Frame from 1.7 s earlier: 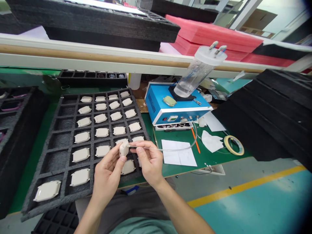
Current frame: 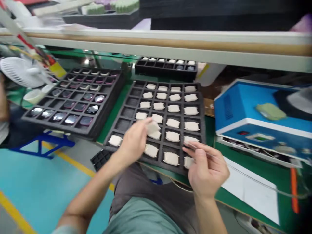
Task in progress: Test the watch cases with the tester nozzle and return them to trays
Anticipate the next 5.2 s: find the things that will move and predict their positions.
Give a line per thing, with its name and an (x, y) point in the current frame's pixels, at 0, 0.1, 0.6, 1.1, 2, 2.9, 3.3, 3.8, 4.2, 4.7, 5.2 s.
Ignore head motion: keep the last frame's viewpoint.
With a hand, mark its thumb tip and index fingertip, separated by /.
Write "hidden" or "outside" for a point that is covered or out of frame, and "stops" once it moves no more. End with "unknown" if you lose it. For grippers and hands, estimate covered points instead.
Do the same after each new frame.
tester nozzle with clear tube: (191, 146) (188, 145) (187, 145) (186, 146) (199, 142) (198, 142) (198, 142) (198, 143) (197, 142) (197, 141) (201, 140)
white watch case: (153, 127) (137, 118) (126, 129) (123, 122) stops
white watch case: (95, 88) (95, 88) (95, 88) (89, 92) (186, 138) (187, 137) (187, 137) (187, 137) (187, 138) (187, 137) (188, 135)
left hand: (146, 127)/(153, 119) (134, 122)/(140, 117) (122, 132)/(129, 130) (97, 89)/(94, 84) (188, 143)/(184, 135) (189, 144)/(188, 135) (188, 143)/(188, 135) (188, 144)/(188, 135) (187, 144)/(188, 134) (187, 143)/(187, 134) (187, 142)/(185, 132)

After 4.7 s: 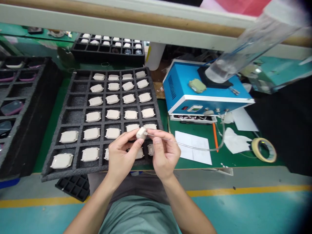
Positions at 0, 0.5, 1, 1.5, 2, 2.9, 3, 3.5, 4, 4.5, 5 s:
tester nozzle with clear tube: (151, 135) (153, 134) (153, 132) (153, 132) (152, 132) (152, 132) (152, 132) (152, 132) (152, 132) (153, 136) (148, 143)
white watch case: (141, 133) (140, 131) (140, 130) (140, 130) (140, 130) (140, 131) (140, 131) (140, 131) (140, 131) (141, 136) (80, 122)
left hand: (143, 140)/(142, 129) (144, 138)/(140, 128) (144, 137)/(140, 126) (144, 137)/(139, 126) (144, 137)/(140, 126) (145, 137)/(141, 127) (145, 137)/(141, 127) (145, 137)/(140, 127) (144, 138)/(140, 127) (132, 140)/(136, 130) (73, 123)/(84, 117)
right hand: (156, 138)/(154, 135) (156, 136)/(153, 133) (156, 134)/(154, 132) (156, 134)/(154, 131) (156, 135)/(153, 131) (157, 134)/(153, 131) (157, 134)/(153, 131) (156, 134)/(153, 132) (155, 135)/(153, 132) (158, 139)/(156, 137) (153, 144)/(154, 141)

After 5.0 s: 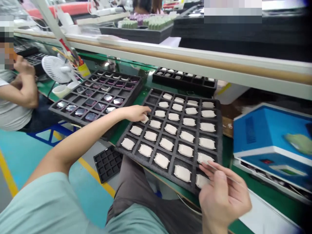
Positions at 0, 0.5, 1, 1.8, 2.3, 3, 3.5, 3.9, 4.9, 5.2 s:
tester nozzle with clear tube: (210, 165) (209, 164) (208, 163) (217, 160) (217, 159) (217, 159) (218, 159) (219, 159) stops
white watch case: (106, 89) (104, 89) (175, 135) (206, 151) stops
left hand: (143, 118)/(150, 116) (107, 91)/(110, 88) (176, 139)/(174, 130) (205, 157)/(198, 145) (205, 158)/(199, 147) (205, 158)/(200, 147) (204, 159)/(201, 147) (204, 158)/(200, 147) (207, 157)/(198, 144) (206, 157)/(199, 144)

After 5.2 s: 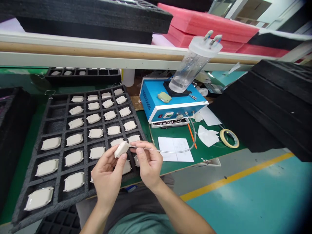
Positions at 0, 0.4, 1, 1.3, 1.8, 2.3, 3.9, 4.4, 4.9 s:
tester nozzle with clear tube: (135, 147) (134, 147) (134, 147) (134, 147) (134, 147) (134, 147) (132, 158) hidden hidden
white watch case: (121, 150) (121, 149) (121, 150) (121, 149) (121, 149) (122, 150) (60, 135) (58, 131) (58, 131)
left hand: (127, 153)/(120, 144) (127, 153)/(119, 145) (126, 153)/(119, 145) (127, 153)/(119, 145) (127, 153)/(119, 145) (126, 154)/(119, 145) (54, 136)/(60, 131) outside unknown
right hand: (139, 149)/(135, 147) (139, 149)/(135, 146) (139, 149)/(134, 147) (139, 148)/(134, 147) (138, 148)/(134, 146) (139, 149)/(135, 146) (133, 159)/(135, 155) unknown

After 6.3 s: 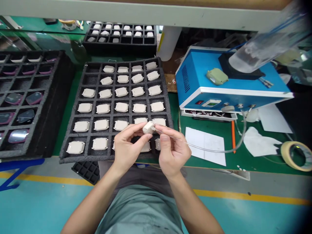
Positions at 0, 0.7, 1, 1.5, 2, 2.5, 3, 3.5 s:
white watch case: (149, 127) (148, 127) (148, 128) (150, 124) (143, 131) (142, 132) (148, 125) (149, 125)
right hand: (162, 135)/(161, 131) (162, 135)/(161, 131) (162, 135)/(161, 131) (162, 132)/(159, 129) (158, 137)/(155, 134) (157, 137)/(154, 134) (162, 131)/(157, 129) (162, 132)/(158, 128)

